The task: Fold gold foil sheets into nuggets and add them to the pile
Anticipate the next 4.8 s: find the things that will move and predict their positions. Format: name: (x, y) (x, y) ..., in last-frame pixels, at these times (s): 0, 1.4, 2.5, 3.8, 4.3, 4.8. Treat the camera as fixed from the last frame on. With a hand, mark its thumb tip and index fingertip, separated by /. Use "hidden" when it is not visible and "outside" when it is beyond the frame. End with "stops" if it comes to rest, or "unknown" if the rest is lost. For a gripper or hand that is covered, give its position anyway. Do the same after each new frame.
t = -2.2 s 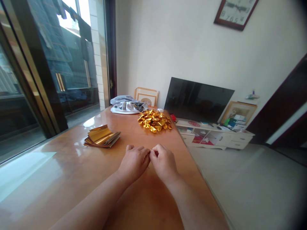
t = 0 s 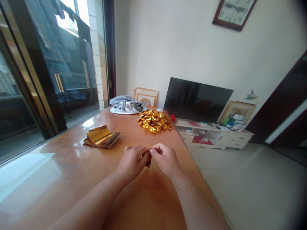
folded gold foil nugget: (149, 161) (149, 164) (142, 149) (143, 149) (143, 149) (145, 150)
left hand: (148, 154)/(149, 160) (150, 155)/(148, 162) (139, 141)/(140, 148) (142, 144)/(144, 146) stops

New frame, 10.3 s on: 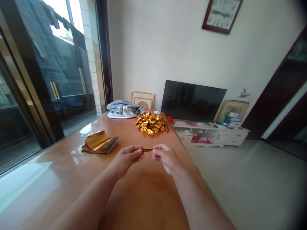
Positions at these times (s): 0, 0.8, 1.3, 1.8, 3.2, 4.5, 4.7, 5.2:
right hand: (153, 151)/(155, 150) (155, 152)/(155, 150) (153, 152)/(152, 151) (152, 152)/(149, 148) (152, 154)/(146, 149) (151, 154)/(146, 147) (152, 154)/(147, 146) (152, 154)/(149, 152)

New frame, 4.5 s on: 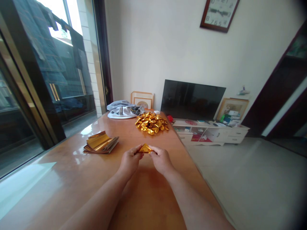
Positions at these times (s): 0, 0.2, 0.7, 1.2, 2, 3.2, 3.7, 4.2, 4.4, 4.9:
folded gold foil nugget: (145, 149) (146, 148) (145, 149) (144, 152) (139, 158) (139, 152) (139, 148) (144, 147) (144, 147) (145, 149)
left hand: (143, 153)/(144, 145) (144, 153)/(144, 145) (142, 153)/(143, 148) (139, 148)/(141, 144) (135, 151)/(137, 156) (134, 147)/(139, 145) (132, 144)/(135, 140) (138, 149)/(139, 142) (140, 150)/(141, 143) (141, 154)/(146, 145)
right hand: (152, 152)/(146, 146) (152, 152)/(148, 145) (152, 153)/(149, 151) (150, 154)/(146, 156) (146, 163)/(140, 160) (148, 157)/(143, 155) (147, 153)/(147, 149) (150, 149)/(147, 147) (151, 150)/(149, 145) (152, 151)/(148, 145)

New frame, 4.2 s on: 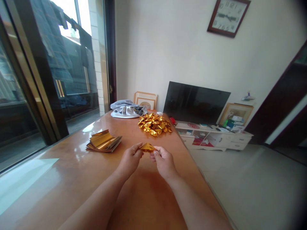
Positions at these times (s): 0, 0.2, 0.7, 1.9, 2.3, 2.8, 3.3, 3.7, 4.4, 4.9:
left hand: (143, 150)/(143, 143) (144, 151)/(145, 144) (145, 155)/(150, 146) (145, 154)/(149, 145) (146, 154)/(149, 146) (145, 157)/(148, 152) (146, 157)/(150, 151) (145, 157)/(150, 151) (144, 156)/(149, 151) (143, 152)/(144, 154)
right hand: (154, 151)/(151, 149) (155, 152)/(153, 146) (156, 153)/(152, 147) (156, 154)/(152, 149) (157, 153)/(154, 148) (157, 154)/(152, 152) (158, 153)/(153, 152) (157, 153)/(154, 152) (157, 154)/(155, 154) (156, 154)/(156, 151)

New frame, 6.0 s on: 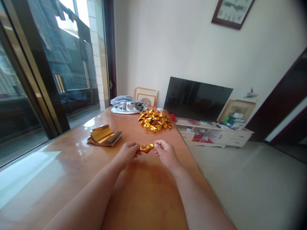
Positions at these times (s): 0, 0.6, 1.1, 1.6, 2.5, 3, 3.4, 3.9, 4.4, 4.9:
folded gold foil nugget: (147, 148) (148, 145) (146, 146) (145, 144) (153, 128) stops
left hand: (142, 147)/(142, 150) (139, 143)/(144, 145) (140, 147)/(145, 147) (135, 142)/(139, 138) (129, 139)/(130, 141) (131, 139)/(131, 142) (131, 139)/(132, 142) (131, 140)/(131, 142) (113, 134)/(113, 134) (110, 140)/(108, 142)
right hand: (156, 145)/(154, 144) (156, 144)/(157, 145) (154, 145)/(155, 147) (153, 143)/(153, 143) (158, 128)/(159, 128) (156, 120)/(156, 120) unknown

